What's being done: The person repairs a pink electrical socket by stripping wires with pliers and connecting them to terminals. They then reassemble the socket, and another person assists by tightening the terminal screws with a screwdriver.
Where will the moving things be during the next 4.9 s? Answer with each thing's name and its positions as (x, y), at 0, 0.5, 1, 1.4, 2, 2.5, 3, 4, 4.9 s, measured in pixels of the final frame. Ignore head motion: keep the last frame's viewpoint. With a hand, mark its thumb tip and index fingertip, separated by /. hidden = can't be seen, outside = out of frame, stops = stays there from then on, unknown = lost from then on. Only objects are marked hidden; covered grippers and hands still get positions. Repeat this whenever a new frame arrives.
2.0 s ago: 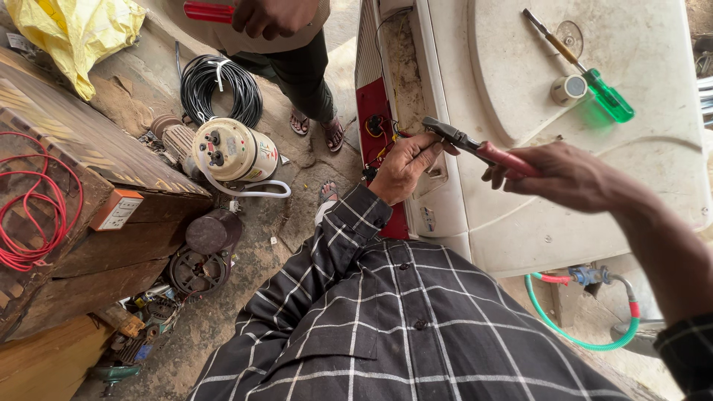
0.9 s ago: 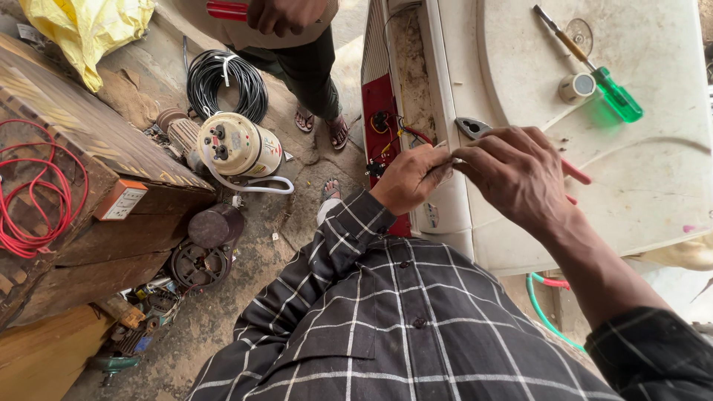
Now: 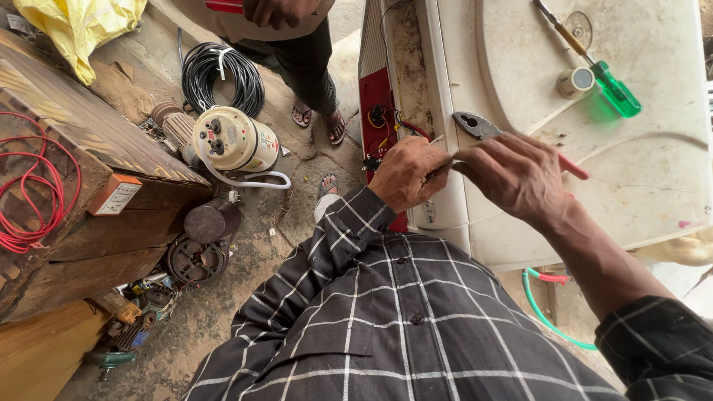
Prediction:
long pink control panel with knobs: (379, 138) (379, 138) (379, 138) (379, 138) (379, 138) (379, 138) (379, 138) (370, 146) (355, 145)
small black rotary switch: (372, 164) (372, 164) (372, 164) (372, 164) (372, 164) (372, 164) (367, 160) (358, 154) (344, 153)
thin wires with stripped ends: (450, 162) (454, 164) (452, 166) (453, 167) (443, 158) (449, 156) (424, 143) (381, 146) (373, 148)
left hand: (446, 172)/(447, 165) (447, 174)/(447, 169) (447, 174)/(445, 170) (445, 176)/(443, 174) (444, 173)/(448, 162) (441, 166)/(451, 148) (424, 151)/(433, 138) (374, 156)/(348, 128) (341, 155)/(322, 128)
right hand: (457, 166)/(459, 154) (467, 161)/(463, 169) (461, 169)/(468, 170) (468, 166)/(472, 156) (465, 160)/(469, 163) (458, 156)/(462, 152) (431, 151)/(433, 139) (389, 141)/(385, 127) (385, 140)/(382, 126)

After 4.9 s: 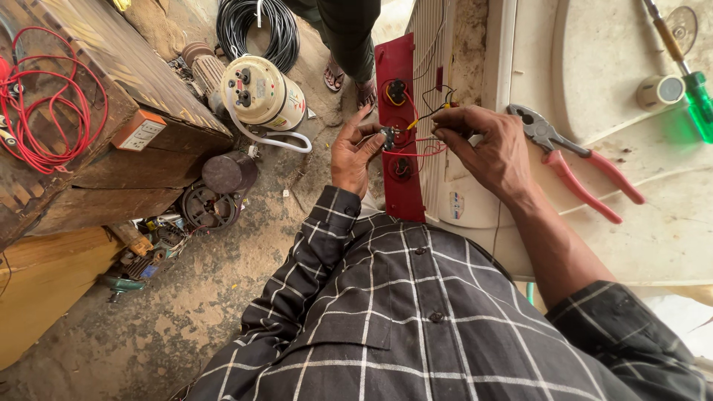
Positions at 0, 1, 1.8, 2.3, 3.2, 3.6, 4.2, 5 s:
small black rotary switch: (389, 137) (394, 135) (396, 137) (399, 138) (395, 143) (401, 141) (403, 143) (407, 141)
thin wires with stripped ends: (423, 138) (410, 131) (410, 131) hidden hidden hidden (412, 136) (416, 134)
left hand: (384, 138)/(369, 106) (387, 129)/(377, 101) (389, 131)/(379, 102) (391, 130)/(381, 102) (389, 130)/(381, 104) (395, 134)/(385, 105) (401, 137)/(389, 106) (405, 135)/(394, 104)
right hand: (438, 133)/(438, 118) (416, 134)/(415, 127) (416, 134)/(415, 128) (416, 138)/(403, 124) (412, 146)/(397, 130) (413, 146)/(411, 128) (415, 143)/(423, 137) (419, 138)/(432, 135)

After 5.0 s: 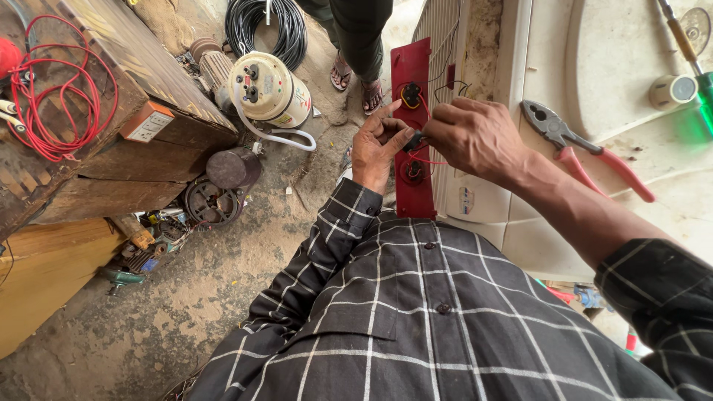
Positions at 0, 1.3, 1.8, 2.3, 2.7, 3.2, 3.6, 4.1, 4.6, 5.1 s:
long pink control panel with knobs: (413, 131) (414, 129) (414, 130) (414, 129) (413, 130) (413, 129) (408, 120) (401, 98) (416, 96) (419, 100)
small black rotary switch: (413, 140) (413, 137) (415, 137) (414, 135) (413, 132) (414, 120) (427, 92) (462, 80) (427, 100) (432, 104)
left hand: (411, 134)/(400, 103) (412, 129)/(401, 99) (414, 130)/(402, 99) (414, 129)/(401, 99) (410, 125)/(399, 98) (404, 112)/(393, 89) (403, 117)/(401, 102) (402, 131)/(398, 80) (408, 136)/(413, 79) (413, 139)/(415, 80)
right hand: (426, 137)/(438, 134) (427, 136)/(436, 125) (434, 134)/(433, 131) (427, 136)/(433, 128) (427, 124)/(436, 121) (409, 140)/(416, 109) (424, 110)/(424, 82) (451, 94)/(464, 64) (424, 119)/(426, 90) (432, 121)/(439, 92)

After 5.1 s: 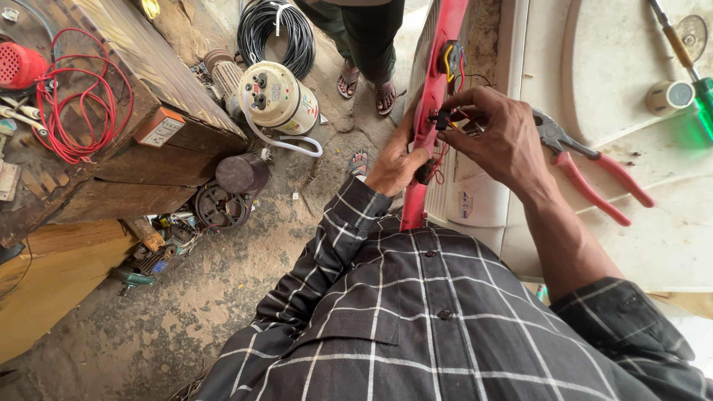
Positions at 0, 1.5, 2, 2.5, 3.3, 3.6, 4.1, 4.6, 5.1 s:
small black rotary switch: (442, 119) (482, 137) (495, 127) (511, 122) (517, 133) (517, 130) (533, 126) stops
left hand: (423, 153)/(424, 96) (455, 135)/(440, 71) (488, 133)/(495, 72) (507, 122)/(517, 61) (514, 129)/(525, 60) (512, 127)/(528, 61) (524, 119)/(547, 55) (520, 116)/(546, 57) (526, 120)/(549, 61)
right hand: (443, 135)/(449, 107) (490, 141)/(491, 130) (500, 132)/(509, 119) (520, 126)/(526, 113) (531, 132)/(529, 124) (530, 127)/(529, 120) (548, 120)/(553, 99) (551, 120)/(556, 94) (616, 93)/(633, 73)

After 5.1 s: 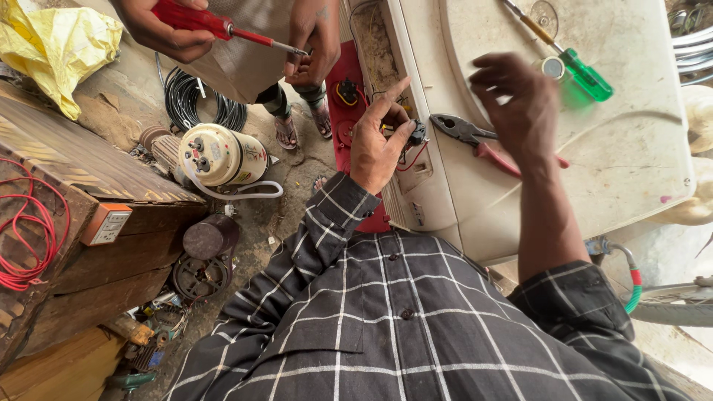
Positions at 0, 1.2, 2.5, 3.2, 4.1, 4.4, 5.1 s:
small black rotary switch: (417, 133) (409, 133) (416, 136) (413, 135) (356, 147) (351, 138) (356, 139)
left hand: (413, 127)/(408, 78) (423, 144)/(380, 74) (424, 147)/(377, 83) (420, 148)/(374, 81) (354, 158)/(347, 133) (344, 159)/(330, 126) (347, 158)/(324, 122)
right hand: (472, 85)/(475, 67) (411, 128)/(402, 121) (427, 107)/(420, 95) (422, 156)/(420, 121) (360, 167)/(345, 140) (351, 155)/(342, 133) (357, 152)/(358, 130)

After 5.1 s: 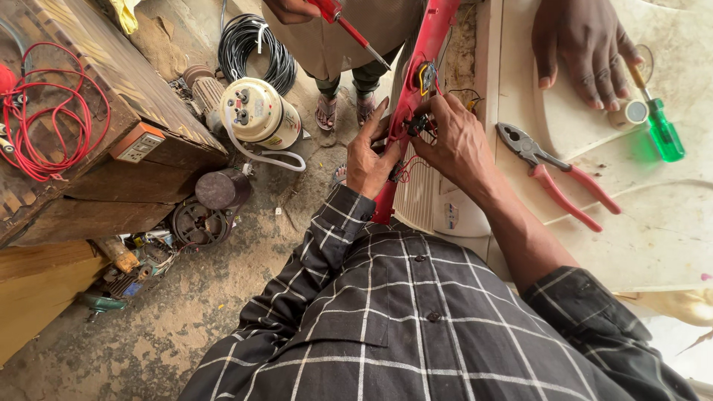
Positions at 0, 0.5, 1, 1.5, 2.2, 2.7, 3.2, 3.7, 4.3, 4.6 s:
long pink control panel with knobs: (405, 118) (427, 121) (462, 143) (468, 141) (477, 129) (481, 127) (474, 119) (469, 123) (475, 119) (475, 125)
small black rotary switch: (418, 124) (434, 130) hidden hidden hidden hidden hidden hidden hidden hidden
left hand: (398, 142)/(386, 97) (419, 150)/(409, 101) (443, 187)/(463, 138) (448, 151)/(455, 100) (452, 133)/(454, 87) (455, 135)/(453, 90) (436, 104)/(452, 84) (448, 131)/(456, 88) (464, 138)/(465, 67) (461, 147)/(465, 72)
right hand: (413, 137)/(423, 115) (423, 141)/(450, 100) (479, 153)/(496, 110) (488, 144)/(497, 104) (497, 126)/(506, 97) (501, 125)/(544, 79) (496, 117)/(537, 61) (492, 124)/(534, 69) (495, 134)/(543, 78) (494, 138)/(542, 84)

